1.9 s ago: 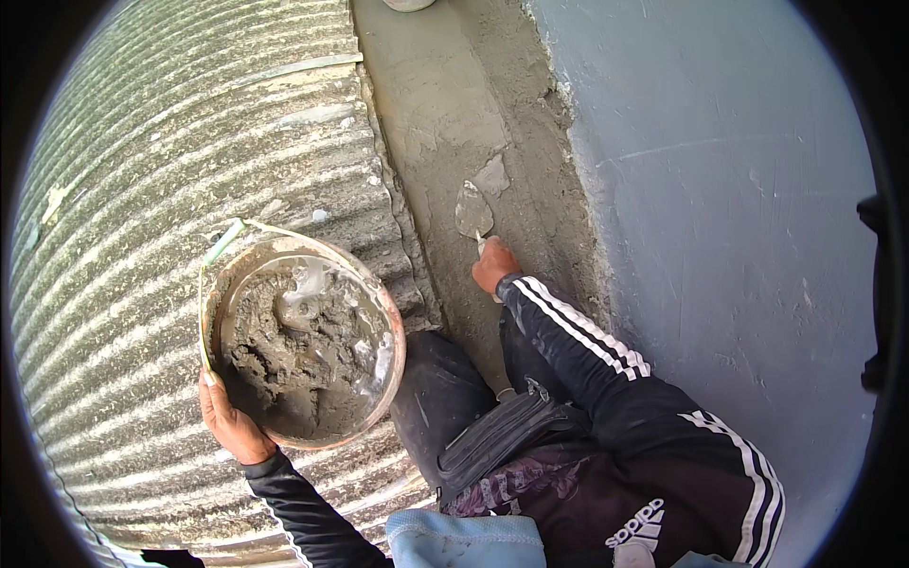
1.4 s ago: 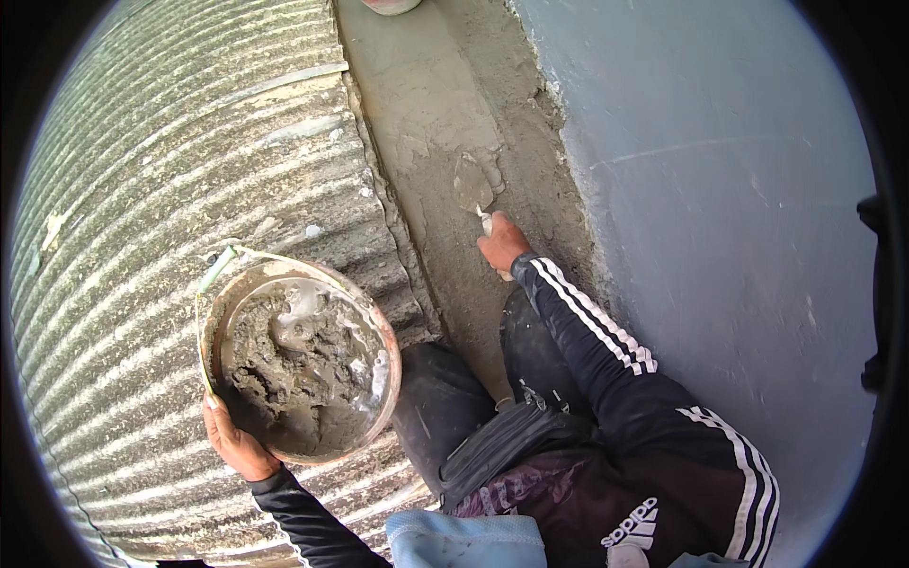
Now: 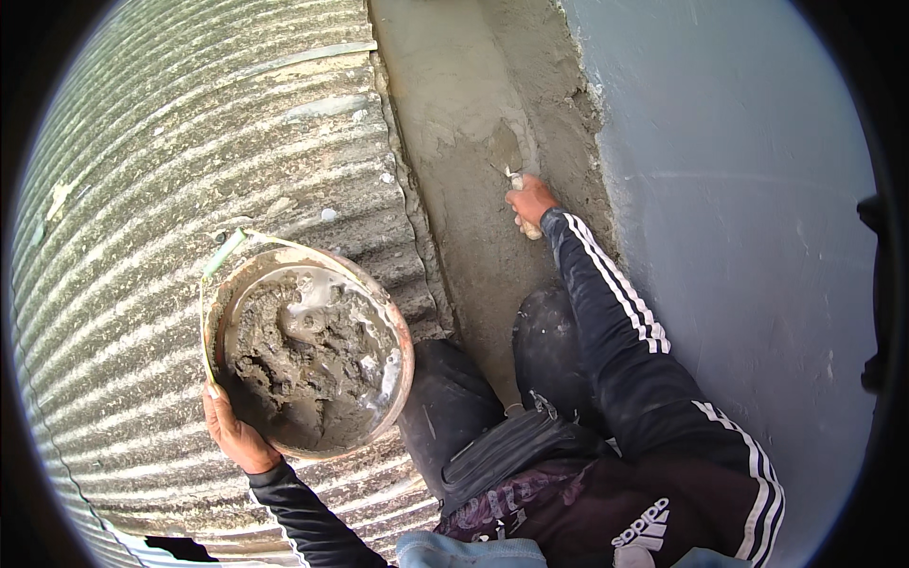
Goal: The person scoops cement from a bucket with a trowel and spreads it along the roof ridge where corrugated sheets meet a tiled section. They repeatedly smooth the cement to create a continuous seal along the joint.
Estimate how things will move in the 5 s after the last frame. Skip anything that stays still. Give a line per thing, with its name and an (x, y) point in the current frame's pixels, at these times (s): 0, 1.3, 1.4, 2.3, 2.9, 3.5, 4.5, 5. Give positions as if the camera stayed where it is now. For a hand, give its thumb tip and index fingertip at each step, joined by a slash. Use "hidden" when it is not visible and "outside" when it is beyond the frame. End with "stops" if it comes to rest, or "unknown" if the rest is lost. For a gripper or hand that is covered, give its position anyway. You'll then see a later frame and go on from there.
pointed trowel with wooden handle: (508, 166) (515, 173) (498, 181) (465, 157) (463, 238) (357, 401) (485, 241) (481, 243)
left hand: (211, 390)/(215, 371) (215, 390)/(218, 369) (214, 389)/(218, 368) (216, 386)/(220, 364) (222, 367)/(226, 347) (223, 356)/(233, 339) (213, 377)/(219, 354) (212, 371)/(214, 350)
right hand: (507, 198)/(515, 197) (519, 207)/(528, 205) (505, 213)/(515, 210) (480, 179)/(485, 175) (519, 276)/(508, 253) (386, 397)/(396, 369) (496, 270)/(504, 260) (493, 268)/(504, 255)

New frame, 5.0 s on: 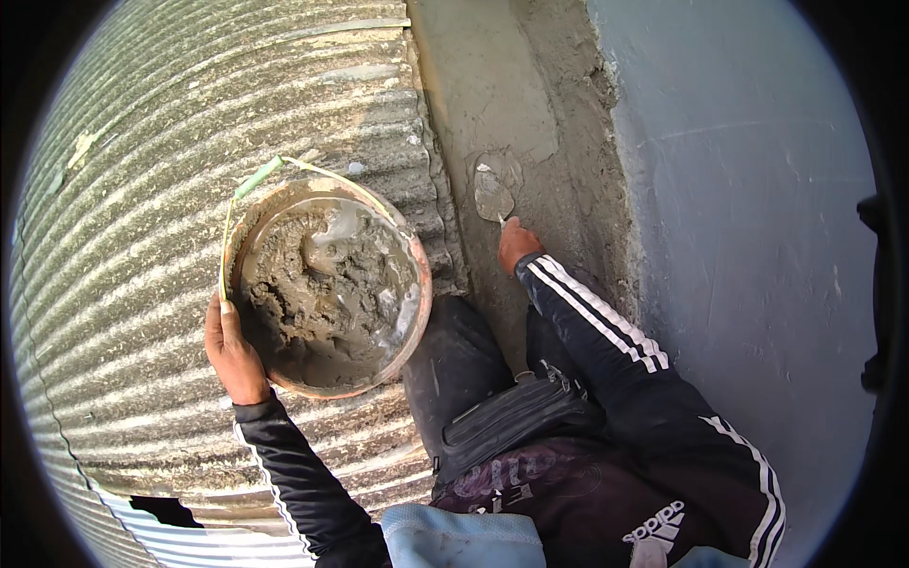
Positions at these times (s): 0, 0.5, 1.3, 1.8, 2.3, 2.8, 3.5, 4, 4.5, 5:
pointed trowel with wooden handle: (498, 213) (527, 191) (498, 213) (504, 204) (506, 169) (498, 146) (442, 225) (334, 343) (401, 252) (521, 66)
left hand: (223, 304)/(227, 286) (219, 293)/(221, 283) (218, 292)/(227, 285) (219, 295)/(226, 287) (220, 299)/(227, 288) (220, 296)/(228, 287) (235, 268)/(238, 262) (236, 264)/(242, 257) (229, 283)/(237, 269) (223, 311)/(226, 295)
right hand: (508, 237)/(520, 227) (532, 219)/(542, 211) (517, 238)/(521, 226) (525, 225)/(529, 214) (520, 194)/(524, 191) (520, 168)/(524, 160) (516, 262)/(516, 221) (384, 349)/(388, 328) (441, 296)/(438, 281) (504, 85)/(507, 90)

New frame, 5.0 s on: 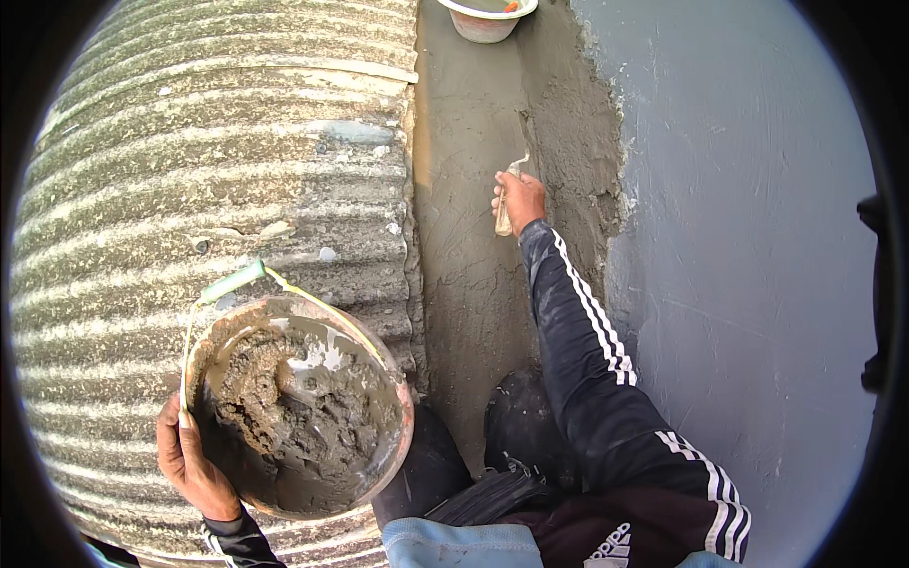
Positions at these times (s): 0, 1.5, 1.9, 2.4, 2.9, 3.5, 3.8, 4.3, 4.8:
pointed trowel with wooden handle: (523, 159) (552, 155) (546, 122) (535, 138) (502, 140) (505, 150) (501, 152) (505, 145) (456, 266)
left hand: (179, 418)/(180, 395) (179, 431)/(178, 408) (179, 429)/(177, 405) (178, 428)/(176, 405) (177, 427)/(176, 403) (176, 430)/(172, 404) (175, 426)/(172, 402) (178, 418)/(180, 397) (196, 396)/(196, 379)
right hand: (499, 176)/(500, 182) (539, 158)/(528, 162) (525, 127)/(518, 134) (517, 142)/(505, 148) (489, 140)/(484, 152) (494, 150)/(488, 161) (493, 157)/(487, 171) (493, 148)/(488, 162) (502, 309)/(492, 282)

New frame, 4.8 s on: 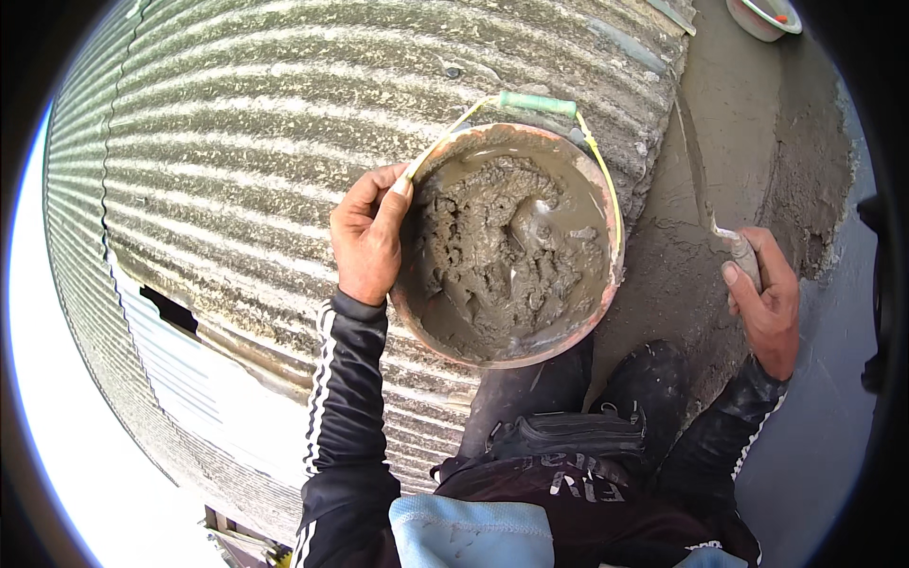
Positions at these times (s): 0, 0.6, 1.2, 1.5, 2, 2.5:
orange bucket of cement: (506, 244) (506, 250) (501, 250) (488, 257) (477, 259) (497, 249)
pointed trowel with wooden handle: (709, 206) (507, 335) (752, 161) (752, 137) (750, 127) (737, 205)
left hand: (400, 188)/(408, 174) (418, 169)/(426, 159) (383, 188)/(397, 176) (374, 196)/(388, 180) (359, 205)/(370, 186) (380, 188)/(395, 174)
right hand: (729, 264)/(727, 238) (550, 352)/(543, 380) (744, 177)/(753, 181) (734, 139)/(737, 147) (733, 123)/(737, 137) (717, 217)/(723, 224)

